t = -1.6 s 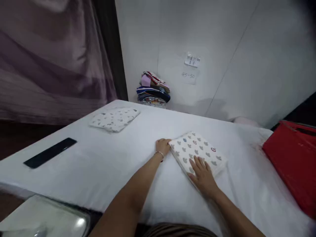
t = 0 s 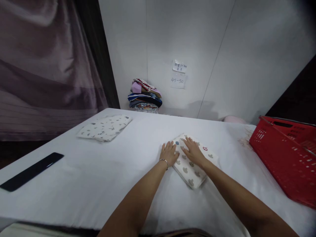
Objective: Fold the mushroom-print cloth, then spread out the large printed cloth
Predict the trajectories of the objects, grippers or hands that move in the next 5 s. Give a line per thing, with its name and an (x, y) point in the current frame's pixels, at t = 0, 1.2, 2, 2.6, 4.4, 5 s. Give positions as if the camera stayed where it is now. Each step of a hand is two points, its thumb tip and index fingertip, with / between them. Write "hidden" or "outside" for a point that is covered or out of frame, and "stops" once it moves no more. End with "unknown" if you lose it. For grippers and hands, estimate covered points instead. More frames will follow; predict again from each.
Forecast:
white mushroom-print cloth: (193, 159) (190, 157) (176, 152) (173, 149) (175, 153) (208, 152)
left hand: (178, 153)/(176, 145) (175, 144)/(171, 140) (164, 145)/(162, 141) (177, 178)/(181, 168) (167, 171)/(175, 167) (187, 165)/(194, 150)
right hand: (182, 148)/(183, 140) (208, 151)/(206, 152) (199, 149)/(196, 150) (197, 151)/(199, 154) (191, 153)/(194, 153) (220, 142)/(214, 138)

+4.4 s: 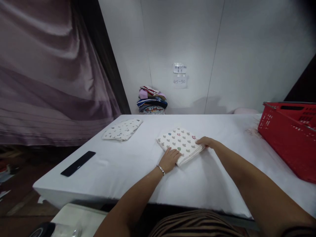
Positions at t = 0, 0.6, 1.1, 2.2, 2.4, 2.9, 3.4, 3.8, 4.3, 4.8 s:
white mushroom-print cloth: (180, 144) (206, 137) (196, 155) (185, 158) stops
left hand: (175, 158)/(182, 154) (188, 147)/(192, 135) (177, 143)/(176, 141) (163, 146)/(162, 145) (162, 147)/(162, 147) (162, 147)/(163, 146) (162, 146)/(162, 145) (162, 146)/(161, 146) stops
right hand: (196, 143)/(198, 143) (218, 129)/(214, 126) (190, 121)/(192, 122) (183, 134)/(183, 135) (182, 134)/(184, 136) (181, 133)/(183, 136) (180, 132)/(181, 134) (181, 132)/(182, 134) (180, 133)/(182, 135) (172, 139)/(174, 135)

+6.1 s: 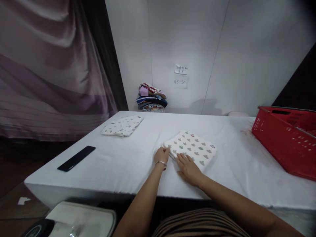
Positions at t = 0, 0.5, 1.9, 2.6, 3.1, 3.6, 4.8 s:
left hand: (168, 148)/(167, 152) (169, 144)/(161, 144) (180, 144)/(177, 145) (181, 142)/(178, 142) (181, 143)/(177, 141) (180, 141)/(177, 143) (177, 140)/(175, 144)
right hand: (179, 173)/(174, 159) (209, 144)/(211, 140) (196, 153)/(194, 148) (193, 152)/(190, 146) (193, 151)/(191, 146) (193, 151)/(191, 146) (181, 138)/(180, 133)

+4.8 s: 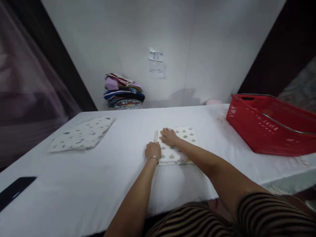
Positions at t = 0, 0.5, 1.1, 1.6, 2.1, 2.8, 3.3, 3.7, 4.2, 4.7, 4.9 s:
white mushroom-print cloth: (177, 144) (177, 144) (179, 146) (179, 145) (179, 145) (178, 146) (178, 145) (178, 145) (181, 146) (184, 146) (184, 146)
left hand: (158, 142)/(157, 146) (159, 142)/(157, 146) (162, 163)/(167, 154) (162, 161)/(166, 155) (160, 162)/(165, 156) (170, 149)/(169, 145) (171, 150)/(165, 142) (171, 150)/(165, 142) (161, 151)/(158, 146) (160, 151)/(160, 149) (156, 146)/(157, 143)
right hand: (162, 139)/(162, 133) (189, 154)/(185, 147) (202, 163)/(198, 153) (203, 161)/(199, 148) (201, 161)/(201, 150) (183, 145)/(184, 135) (182, 137)/(185, 130) (185, 136)/(187, 130) (194, 144)/(196, 133) (181, 148)/(179, 140) (176, 159)/(172, 151)

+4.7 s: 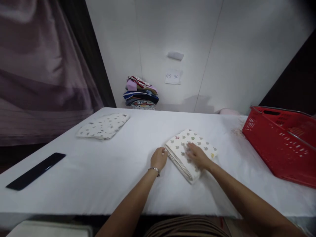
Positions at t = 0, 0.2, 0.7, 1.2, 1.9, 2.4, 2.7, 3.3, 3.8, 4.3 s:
white mushroom-print cloth: (191, 152) (191, 151) (191, 152) (192, 151) (191, 151) (192, 151) (190, 150) (190, 152) (190, 145) (189, 145)
left hand: (167, 152)/(167, 150) (163, 147)/(165, 144) (166, 146)/(168, 144) (167, 146)/(168, 148) (165, 146)/(168, 144) (169, 143)/(172, 141) (169, 146)/(171, 146) (167, 142)/(167, 144) (175, 151)/(173, 157) (174, 150)/(176, 153)
right hand: (188, 153)/(186, 145) (181, 163)/(178, 155) (180, 168)/(177, 157) (178, 159)/(176, 158) (174, 156)/(175, 154) (173, 158)/(173, 156) (177, 164)/(173, 161) (207, 154)/(213, 149) (199, 136)/(200, 130) (185, 149)/(185, 144)

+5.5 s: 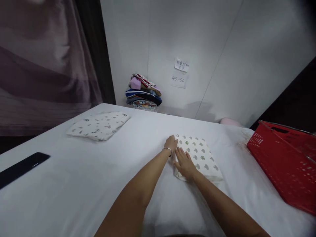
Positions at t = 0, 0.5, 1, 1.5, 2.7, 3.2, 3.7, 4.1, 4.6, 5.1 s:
white mushroom-print cloth: (196, 157) (195, 157) (195, 156) (195, 156) (197, 156) (197, 157) (196, 163) (196, 164) (195, 162) (195, 162)
right hand: (173, 161)/(175, 150) (171, 162)/(175, 149) (171, 162)/(174, 149) (172, 170)/(175, 155) (220, 168)/(216, 171) (218, 168)/(215, 166) (212, 183)/(216, 171) (208, 187)/(203, 186) (202, 184)/(198, 182) (202, 181)/(199, 183)

